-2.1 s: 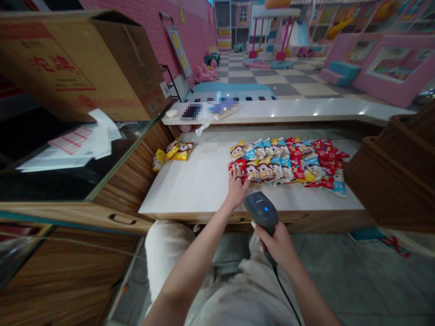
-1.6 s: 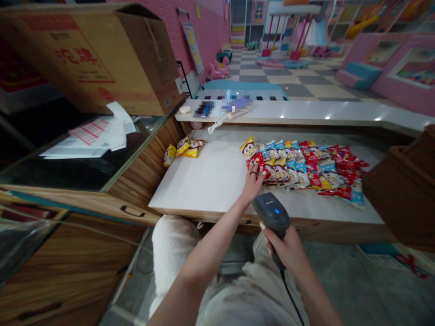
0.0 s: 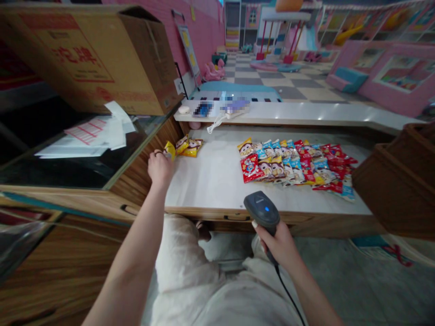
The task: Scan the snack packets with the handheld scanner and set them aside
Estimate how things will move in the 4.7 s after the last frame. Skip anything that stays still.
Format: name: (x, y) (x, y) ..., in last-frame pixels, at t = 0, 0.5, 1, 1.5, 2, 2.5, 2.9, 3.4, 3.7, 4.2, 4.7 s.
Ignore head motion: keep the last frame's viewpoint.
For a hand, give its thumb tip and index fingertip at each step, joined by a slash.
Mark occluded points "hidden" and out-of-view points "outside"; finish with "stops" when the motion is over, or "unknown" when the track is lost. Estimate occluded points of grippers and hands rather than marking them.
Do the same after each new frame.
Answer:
gray handheld barcode scanner: (262, 211) (256, 210) (250, 209) (243, 208) (244, 208) (245, 208) (241, 208) (242, 208) (247, 208) (265, 202) (260, 199)
yellow snack packet: (168, 152) (228, 183) (230, 184) (228, 183) (228, 184) (226, 184) (225, 180) (225, 181) (223, 180) (241, 166) (239, 169)
left hand: (165, 158)/(165, 156) (218, 176)/(215, 178) (220, 176)/(221, 176) (219, 177)/(223, 175) (221, 179)/(222, 175) (218, 177)/(220, 182) (214, 176)/(220, 183) (217, 177)/(222, 182) (215, 176)/(220, 176) (263, 175)/(249, 161) (215, 159)/(210, 146)

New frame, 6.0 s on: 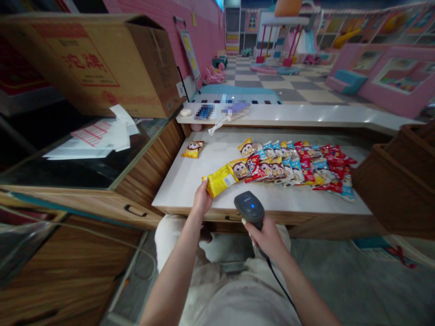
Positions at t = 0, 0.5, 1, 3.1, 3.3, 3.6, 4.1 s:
yellow snack packet: (221, 180) (220, 181) (225, 156) (241, 148) stops
yellow snack packet: (193, 149) (193, 149) (193, 149) (221, 176) stops
left hand: (209, 176)/(213, 174) (209, 176)/(213, 176) (219, 155)/(220, 151) (210, 173)/(218, 173) (219, 178)/(216, 172) stops

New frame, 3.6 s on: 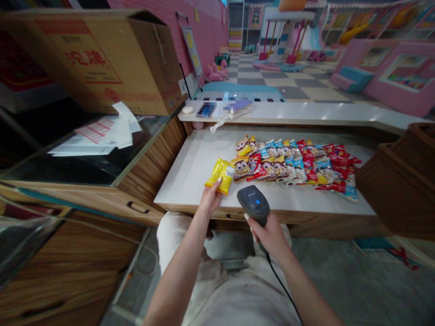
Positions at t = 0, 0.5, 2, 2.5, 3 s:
gray handheld barcode scanner: (254, 204) (255, 205) (267, 230) (277, 234) (280, 234)
yellow snack packet: (221, 176) (220, 175) (236, 152) stops
left hand: (222, 177)/(218, 170) (220, 177)/(217, 171) (229, 176)/(229, 188) (252, 181)/(240, 174) (235, 180)/(233, 173)
right hand: (244, 217)/(252, 226) (246, 218)/(253, 226) (257, 243)/(265, 254) (266, 246)/(274, 261) (267, 246)/(275, 257)

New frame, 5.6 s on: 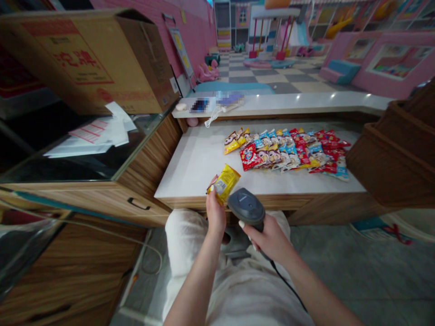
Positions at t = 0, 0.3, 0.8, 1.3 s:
yellow snack packet: (224, 183) (221, 183) (179, 162) (170, 161)
left hand: (213, 186)/(217, 178) (210, 183)/(212, 176) (184, 169)/(184, 159) (175, 170)/(177, 161)

